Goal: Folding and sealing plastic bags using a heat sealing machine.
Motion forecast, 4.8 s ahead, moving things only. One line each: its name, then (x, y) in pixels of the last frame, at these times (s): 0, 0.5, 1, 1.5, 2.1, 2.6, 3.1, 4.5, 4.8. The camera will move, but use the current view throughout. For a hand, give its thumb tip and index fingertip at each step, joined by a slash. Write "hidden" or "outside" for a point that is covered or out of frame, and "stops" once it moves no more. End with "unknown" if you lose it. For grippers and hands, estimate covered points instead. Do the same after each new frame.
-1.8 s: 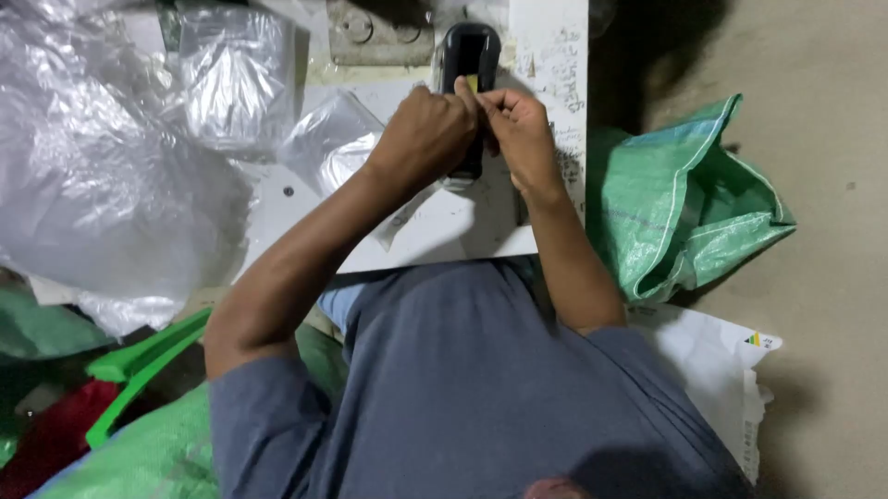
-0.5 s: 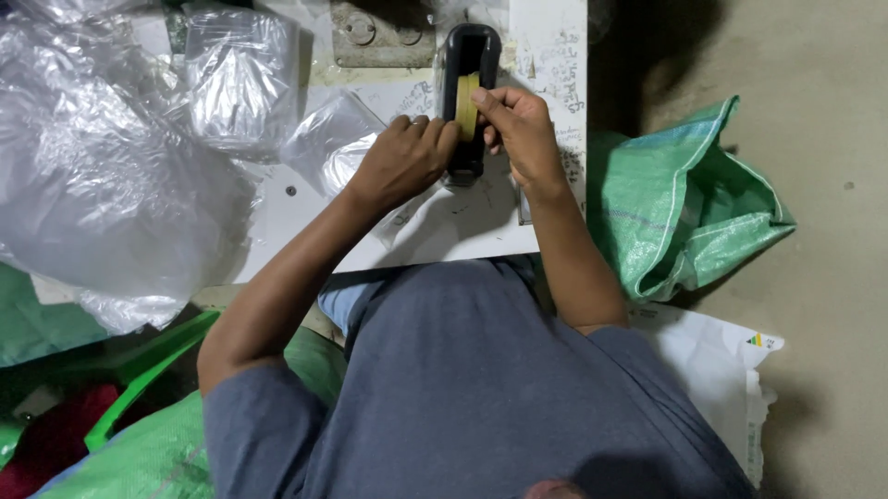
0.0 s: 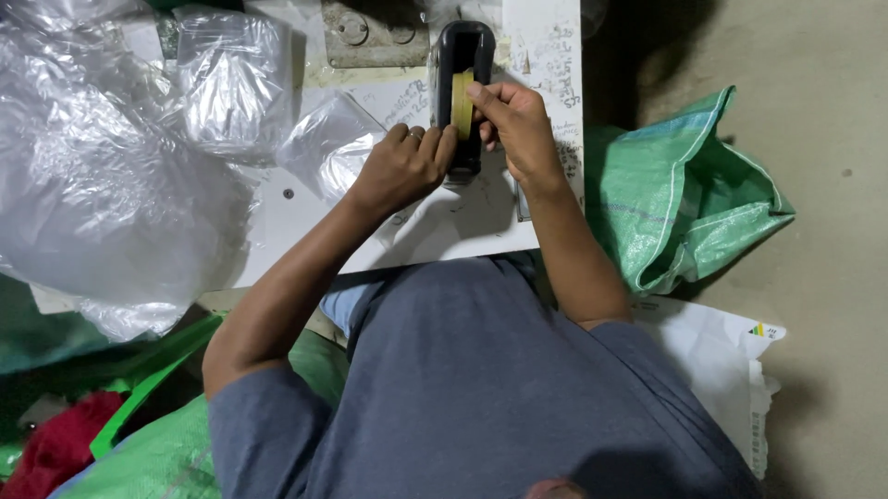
black tape dispenser with yellow roll: (463, 94) (463, 88) (464, 91) (468, 104) (466, 87) outside outside stops
small packet of folded clear bags: (333, 147) (333, 147) (333, 147) (333, 147) (333, 147) (333, 147) (374, 148) (330, 145) (316, 153)
left hand: (447, 137)/(448, 127) (452, 125)/(440, 129) (460, 164)/(442, 158) (457, 212)/(450, 209) (427, 172)/(439, 132) (419, 139)/(416, 111) (377, 142)/(358, 116) (346, 186)/(328, 194) (366, 196)/(351, 203)
right hand: (472, 88)/(476, 110) (472, 87)/(476, 107) (496, 123)/(496, 119) (471, 185)/(462, 196) (455, 177)/(481, 139) (495, 64)/(555, 32) (381, 216)/(373, 177) outside outside

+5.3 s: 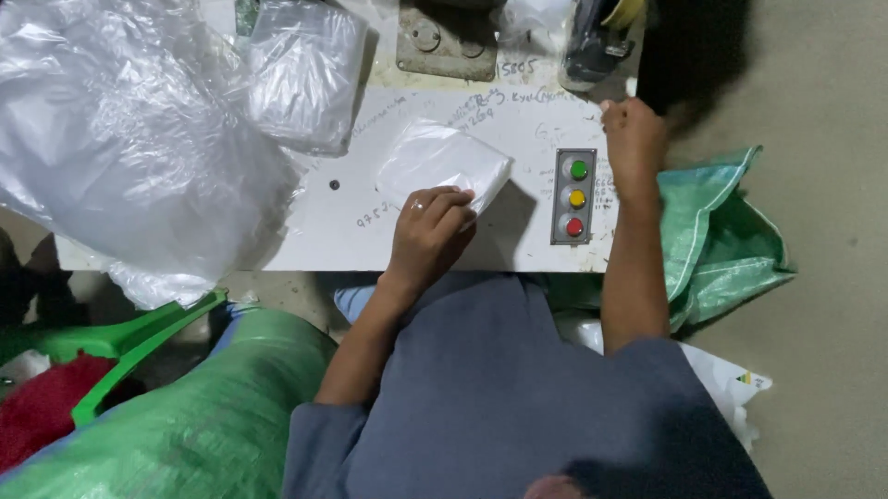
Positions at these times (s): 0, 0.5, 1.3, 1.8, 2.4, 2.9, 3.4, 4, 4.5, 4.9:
black tape dispenser with yellow roll: (602, 30) (602, 30) (602, 30) (602, 30) (602, 30) (602, 30) (602, 30) (602, 30) (602, 30) (635, 3)
small packet of folded clear bags: (444, 169) (510, 185) hidden hidden hidden hidden hidden hidden hidden hidden
small packet of folded clear bags: (305, 76) (305, 76) (332, 69) (437, 177) (454, 214) (446, 173) (446, 165) (546, 218) (736, 237) hidden
left hand: (479, 212)/(472, 218) (512, 204)/(507, 206) (344, 45)/(335, 17) (434, 164)/(435, 130) (434, 180)/(424, 165) (422, 192)/(410, 194) (471, 202)/(464, 211) (530, 200)/(511, 189) (504, 191)/(502, 180) (468, 199)/(466, 187)
right hand: (609, 100)/(609, 120) (523, 186)/(537, 189) (708, 260)/(709, 252) (441, 217)/(435, 178) (451, 177)/(458, 172) (636, 23)/(629, 50) (620, 95)/(620, 117) (532, 206)/(545, 191) (713, 257)/(717, 247) (590, 52)/(670, 27)

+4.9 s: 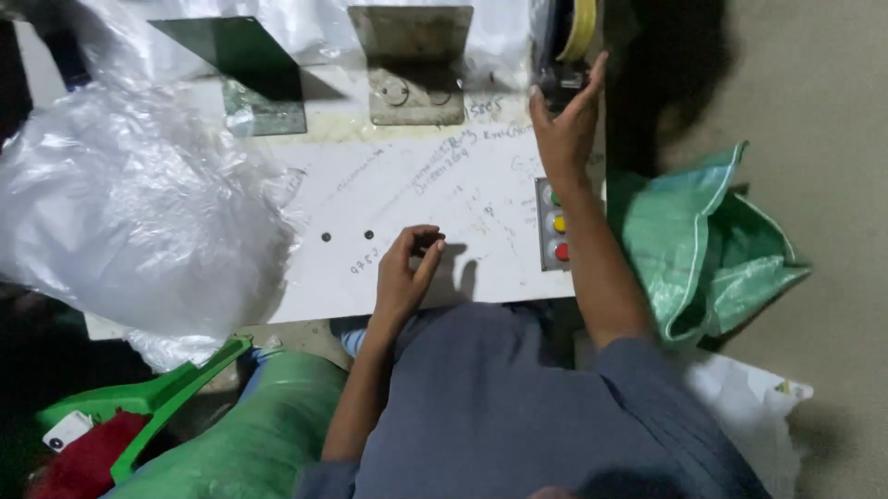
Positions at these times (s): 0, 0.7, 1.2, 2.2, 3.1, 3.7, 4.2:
stack of clear plastic bags: hidden hidden hidden hidden (542, 94) (449, 282) (468, 291)
left hand: (440, 244)/(438, 232) (445, 211)/(439, 197) (452, 210)/(447, 195) outside/(148, 19) (353, 185)/(322, 160) (419, 310)/(401, 355) (438, 306)/(423, 291)
right hand: (538, 88)/(605, 56) (533, 215)/(563, 187) (504, 215)/(523, 188) outside/(482, 1) (667, 60)/(579, 115) (500, 272)/(509, 223) (533, 273)/(466, 281)

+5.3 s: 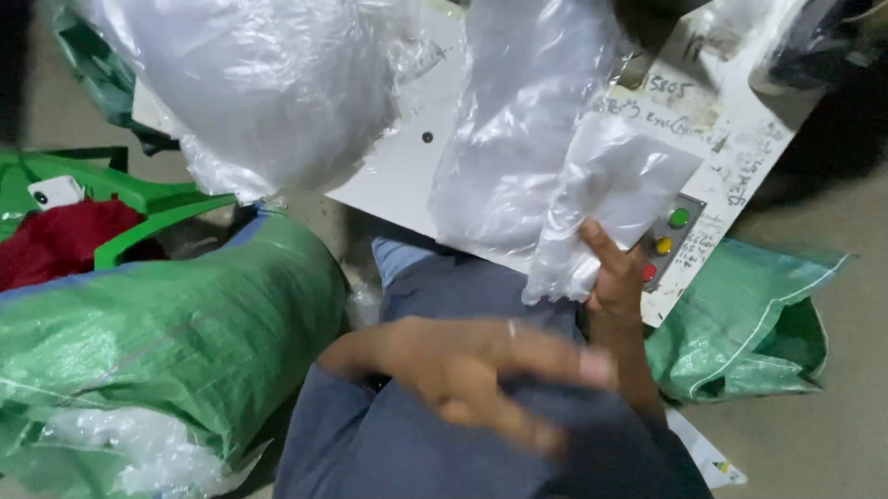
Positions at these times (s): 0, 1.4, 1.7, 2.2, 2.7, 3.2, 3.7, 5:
stack of clear plastic bags: (610, 197) (578, 188) (533, 222) (582, 234) (577, 217) (581, 206) (558, 208) (558, 208)
stack of clear plastic bags: (520, 118) (522, 86) (542, 92) (543, 128) (535, 95) (535, 95) (533, 81) (536, 203)
left hand: (525, 405)/(566, 397) (469, 142)/(475, 162) (507, 168)/(506, 166) (599, 250)/(599, 234) (571, 218)/(596, 186) (552, 203)/(562, 165) (541, 87)/(524, 104) (500, 192)/(477, 145)
right hand: (582, 211)/(601, 176) (552, 203)/(574, 187) (527, 236)/(517, 193) (570, 233)/(557, 199) (604, 220)/(621, 185) (597, 187)/(619, 156) (624, 81)/(636, 66) (571, 221)/(572, 205)

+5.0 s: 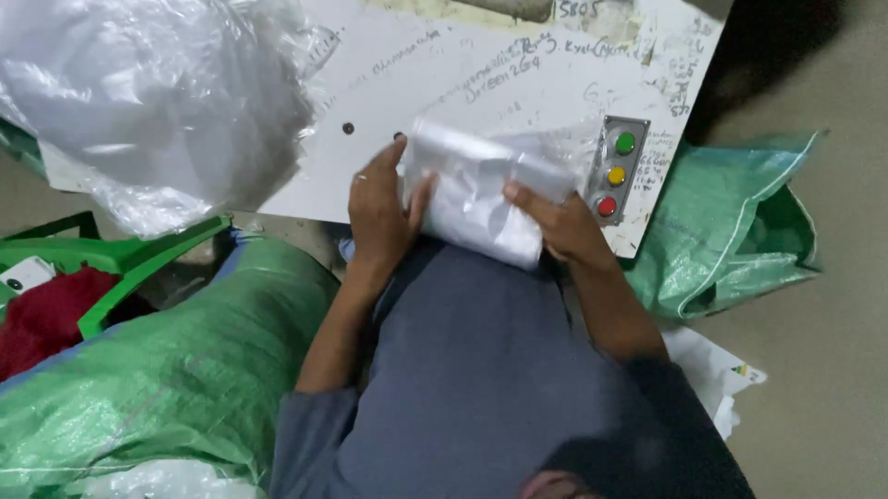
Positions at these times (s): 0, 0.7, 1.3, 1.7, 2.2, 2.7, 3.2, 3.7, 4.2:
stack of clear plastic bags: (555, 150) (503, 193) (487, 167) (483, 154) (489, 199) (523, 168) (517, 184) (478, 200) (503, 167)
stack of clear plastic bags: (483, 191) (607, 102) (495, 150) (486, 143) (493, 182) (530, 157) (526, 171) (481, 189) (503, 161)
single clear plastic wrapper bag: hidden hidden hidden hidden hidden hidden hidden (410, 163) (466, 128)
left hand: (442, 190)/(407, 151) (472, 203)/(459, 177) (476, 163)/(466, 121) (492, 165)/(470, 118) (464, 200)/(394, 124) (390, 405)/(425, 406) (215, 166)/(189, 164) (427, 166)/(427, 164) (520, 192)/(522, 184)
right hand: (518, 202)/(516, 185) (600, 154)/(623, 136) (505, 152)/(542, 102) (499, 131)/(507, 93) (503, 206)/(528, 158) (514, 231)/(510, 192) (509, 247)/(514, 202) (491, 256)/(505, 207) (516, 206)/(521, 186)

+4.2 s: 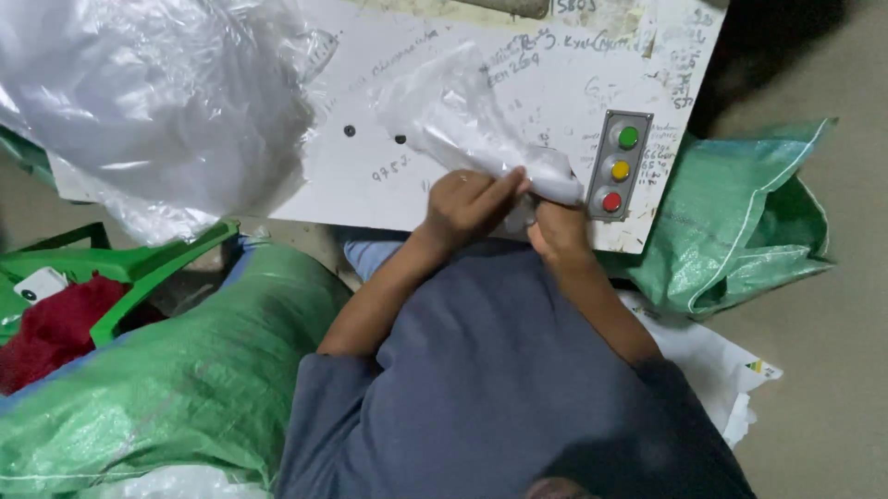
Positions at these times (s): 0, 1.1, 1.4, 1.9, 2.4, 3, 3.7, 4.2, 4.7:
stack of clear plastic bags: (497, 155) (519, 118) (489, 128) (482, 162) (476, 182) (491, 186) (493, 181) (497, 164) (451, 118)
stack of clear plastic bags: (497, 150) (519, 115) (489, 125) (482, 159) (476, 179) (491, 183) (494, 178) (497, 162) (451, 118)
single clear plastic wrapper bag: (458, 118) (524, 112) (493, 118) (484, 147) (476, 177) (491, 183) (494, 178) (497, 162) (451, 118)
left hand: (515, 179)/(517, 171) (497, 142)/(504, 98) (492, 161)/(477, 110) (483, 156)/(477, 100) (467, 142)/(460, 130) (482, 144)/(480, 116) (482, 136)/(467, 117) (473, 180)/(468, 184) (488, 181)/(479, 193)
right hand: (512, 195)/(517, 175) (464, 171)/(453, 129) (507, 114)/(519, 64) (525, 129)/(544, 92) (476, 163)/(505, 91) (487, 157)/(499, 111) (505, 136)/(511, 119) (610, 38)/(618, 24) outside

